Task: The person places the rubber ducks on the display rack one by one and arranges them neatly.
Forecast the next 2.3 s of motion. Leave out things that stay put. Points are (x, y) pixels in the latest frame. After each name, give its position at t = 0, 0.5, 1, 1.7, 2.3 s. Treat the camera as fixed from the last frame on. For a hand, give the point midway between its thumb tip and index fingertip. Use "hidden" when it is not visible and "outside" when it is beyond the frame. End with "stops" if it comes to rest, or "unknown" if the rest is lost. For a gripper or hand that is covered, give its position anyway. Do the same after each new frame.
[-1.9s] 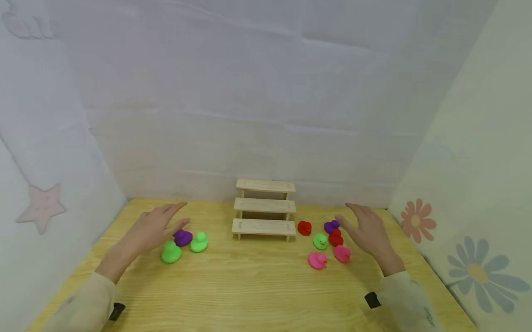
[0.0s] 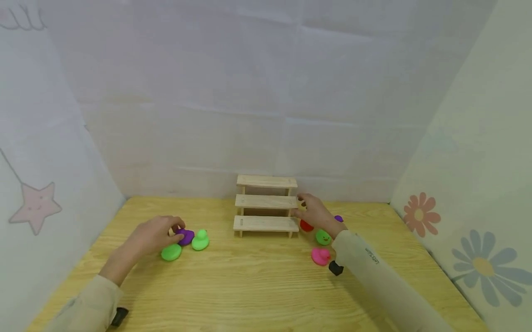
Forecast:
purple rubber duck: (185, 237) (184, 235) (185, 223) (204, 201) (228, 181)
left hand: (177, 234) (177, 233) (178, 223) (200, 202) (226, 181)

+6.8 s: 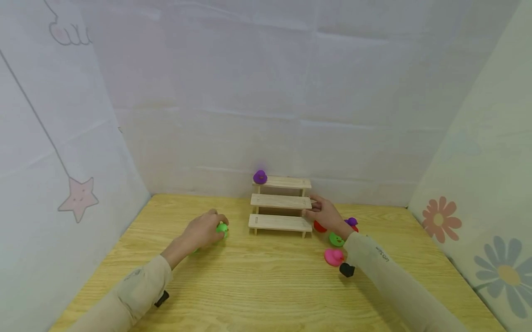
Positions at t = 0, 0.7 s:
green rubber duck: (222, 229) (236, 220)
left hand: (219, 230) (229, 219)

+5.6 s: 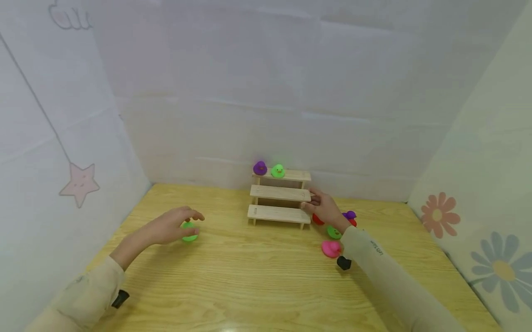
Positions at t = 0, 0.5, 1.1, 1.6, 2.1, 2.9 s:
green rubber duck: (190, 232) (190, 232) (198, 231) (198, 230) (212, 224) (256, 202)
left hand: (195, 226) (184, 231) (192, 230) (193, 230) (207, 225) (251, 204)

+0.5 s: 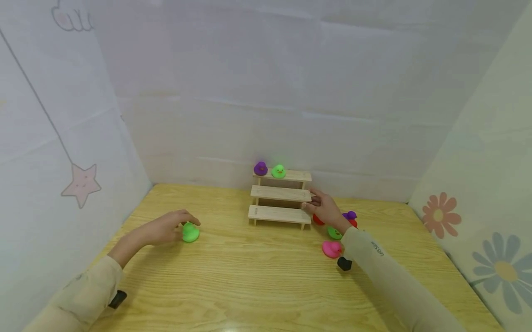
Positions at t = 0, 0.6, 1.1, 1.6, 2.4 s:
green rubber duck: (190, 232) (198, 231) (199, 230) (212, 224) (256, 202)
left hand: (185, 231) (193, 231) (194, 231) (207, 225) (251, 204)

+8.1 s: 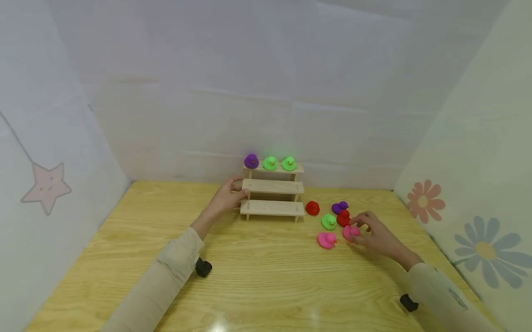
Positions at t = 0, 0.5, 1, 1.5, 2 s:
pink rubber duck: (351, 233) (351, 234) (351, 234) (339, 224) (309, 209)
right hand: (343, 231) (342, 236) (341, 237) (330, 228) (300, 212)

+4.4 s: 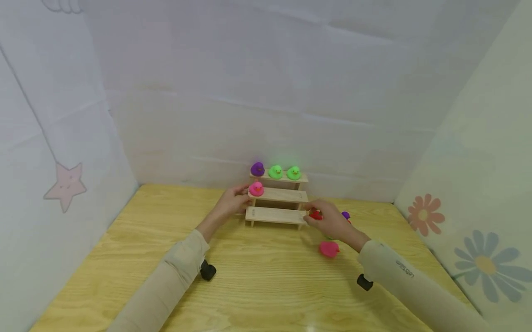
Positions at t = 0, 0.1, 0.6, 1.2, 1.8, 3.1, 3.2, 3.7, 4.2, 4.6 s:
pink rubber duck: (329, 249) (329, 249) (329, 249) (330, 249) (329, 248) (288, 196) (283, 193) (275, 191) stops
right hand: (296, 214) (302, 223) (321, 249) (321, 252) (320, 251) (278, 199) (274, 197) (266, 194) (264, 194) (271, 195)

